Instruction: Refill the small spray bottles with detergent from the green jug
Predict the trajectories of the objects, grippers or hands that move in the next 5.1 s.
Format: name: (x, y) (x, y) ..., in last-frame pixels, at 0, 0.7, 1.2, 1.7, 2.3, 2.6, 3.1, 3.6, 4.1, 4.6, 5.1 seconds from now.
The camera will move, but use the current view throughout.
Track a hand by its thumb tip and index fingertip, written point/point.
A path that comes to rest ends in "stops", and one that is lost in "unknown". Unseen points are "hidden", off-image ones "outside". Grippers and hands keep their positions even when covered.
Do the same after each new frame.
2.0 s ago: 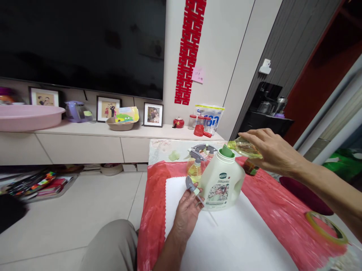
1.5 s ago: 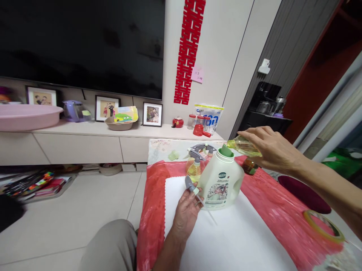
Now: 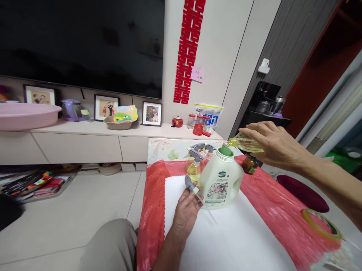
clear yellow spray bottle: (248, 143) (248, 142) (248, 140) (247, 139) (245, 138) (243, 137) (243, 140) (259, 198) (240, 232) (220, 214) (219, 210)
grey trigger spray head with tube: (192, 187) (192, 188) (193, 188) (193, 188) (192, 187) (192, 187) (191, 187) (186, 185) (185, 186) (194, 189) (192, 188)
left hand: (195, 192)/(195, 184) (195, 192)/(194, 184) (195, 192)/(194, 184) (195, 192)/(194, 184) (195, 192)/(194, 184) (196, 193)/(195, 184) (194, 192)/(193, 184) (190, 189)/(189, 183) (190, 190)/(188, 182) (201, 198)/(200, 187) (200, 197)/(199, 186)
right hand: (252, 146)/(240, 131) (252, 144)/(240, 131) (252, 143)/(240, 130) (254, 140)/(238, 129) (251, 138)/(236, 130) (251, 139)/(234, 131) (248, 145)/(235, 132) (253, 213)/(252, 177) (240, 245)/(237, 209) (216, 225)/(217, 192) (216, 221)/(218, 191)

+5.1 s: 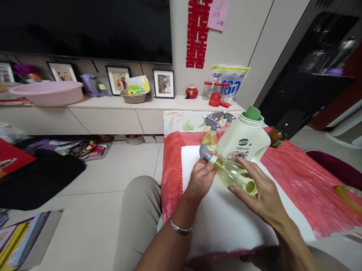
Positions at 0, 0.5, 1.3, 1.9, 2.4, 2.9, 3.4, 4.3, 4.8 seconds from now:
clear yellow spray bottle: (235, 176) (239, 181) (248, 185) (246, 183) (246, 178) (245, 180) (237, 184) (236, 186) (233, 182)
left hand: (215, 163)/(214, 153) (222, 165)/(218, 155) (226, 167)/(219, 159) (228, 163)/(219, 156) (230, 164)/(221, 156) (229, 164)/(219, 156) (224, 162)/(216, 154) (221, 163)/(215, 153) (221, 162)/(212, 154)
right hand: (231, 185)/(236, 158) (244, 180)/(241, 162) (279, 179)/(251, 160) (254, 198)/(251, 161) (258, 190)/(255, 161) (270, 185)/(248, 163) (259, 180)/(233, 168) (253, 196)/(234, 170) (235, 194)/(238, 165)

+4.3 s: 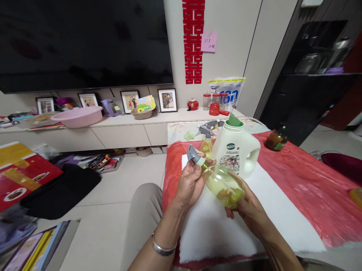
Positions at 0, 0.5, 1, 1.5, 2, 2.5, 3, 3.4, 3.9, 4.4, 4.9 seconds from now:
clear yellow spray bottle: (223, 186) (221, 183) (222, 191) (217, 190) (219, 185) stops
left hand: (204, 164)/(203, 156) (206, 164)/(201, 158) (209, 169)/(209, 159) (200, 162)/(201, 157) (199, 160)/(200, 158) (199, 158)/(202, 158) (196, 160)/(199, 157) (200, 162)/(202, 160) stops
right hand: (237, 194)/(228, 173) (222, 193)/(230, 168) (232, 179)/(209, 185) (230, 198)/(214, 178) (215, 199)/(231, 171) (226, 192)/(222, 176) (218, 198)/(226, 173) (233, 180)/(219, 176) (231, 178)/(209, 185) (231, 180)/(209, 187) (232, 184)/(219, 176)

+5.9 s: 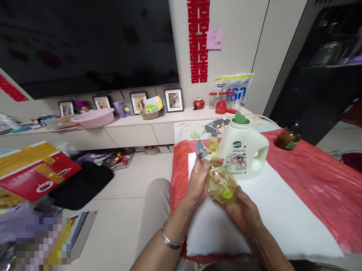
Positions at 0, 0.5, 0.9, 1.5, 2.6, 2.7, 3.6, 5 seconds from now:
clear yellow spray bottle: (222, 184) (217, 196) (218, 199) (217, 196) (217, 195) (217, 193) stops
grey trigger spray head with tube: (201, 151) (210, 171) (218, 177) (225, 179) (222, 178) (220, 175) (222, 177) (212, 173)
left hand: (209, 158)/(211, 152) (218, 183)/(216, 173) (225, 188)/(224, 182) (225, 194)/(222, 175) (226, 193)/(219, 176) (227, 195)/(219, 176) (223, 192)/(218, 176) (217, 198)/(211, 180)
right hand: (237, 185)/(220, 175) (223, 200)/(219, 177) (216, 187)/(219, 178) (217, 186)/(225, 183) (222, 186)/(219, 183) (222, 185)/(219, 184) (215, 187)/(219, 179) (223, 193)/(223, 180)

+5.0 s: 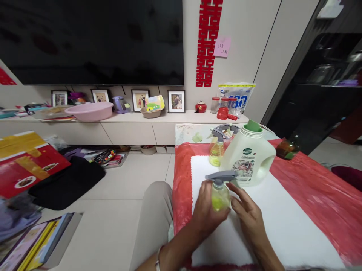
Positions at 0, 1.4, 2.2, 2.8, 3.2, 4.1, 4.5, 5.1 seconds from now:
clear yellow spray bottle: (220, 198) (205, 148) stops
grey trigger spray head with tube: (220, 178) (206, 133) stops
dark green round bottle: (287, 149) (287, 149) (287, 149) (286, 147) (277, 157) (238, 202) (244, 204) (239, 202)
black pump head with tube: (296, 137) (296, 137) (296, 137) (294, 137) (286, 144) (249, 178) (255, 180) (248, 176)
left hand: (224, 204)/(218, 185) (210, 152)/(202, 139) (216, 178)/(211, 170) unknown
right hand: (231, 199)/(229, 186) (247, 202)/(244, 194) (288, 171)/(295, 167) (274, 146)/(303, 143) unknown

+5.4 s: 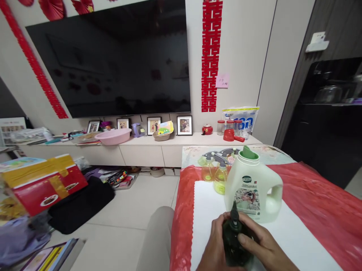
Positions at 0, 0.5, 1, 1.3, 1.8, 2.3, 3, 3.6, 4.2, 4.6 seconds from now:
dark green round bottle: (237, 242) (248, 249) (242, 243) (277, 229) (294, 161) (276, 149) (270, 144) (270, 142) (270, 140) (270, 138)
black pump head with tube: (235, 215) (248, 222) (225, 189) (202, 178) (215, 187) stops
left hand: outside/(230, 212) (247, 237)/(258, 232) (232, 197)/(223, 187) (204, 175)/(201, 177) (217, 186)/(214, 188) (220, 187)/(215, 189) stops

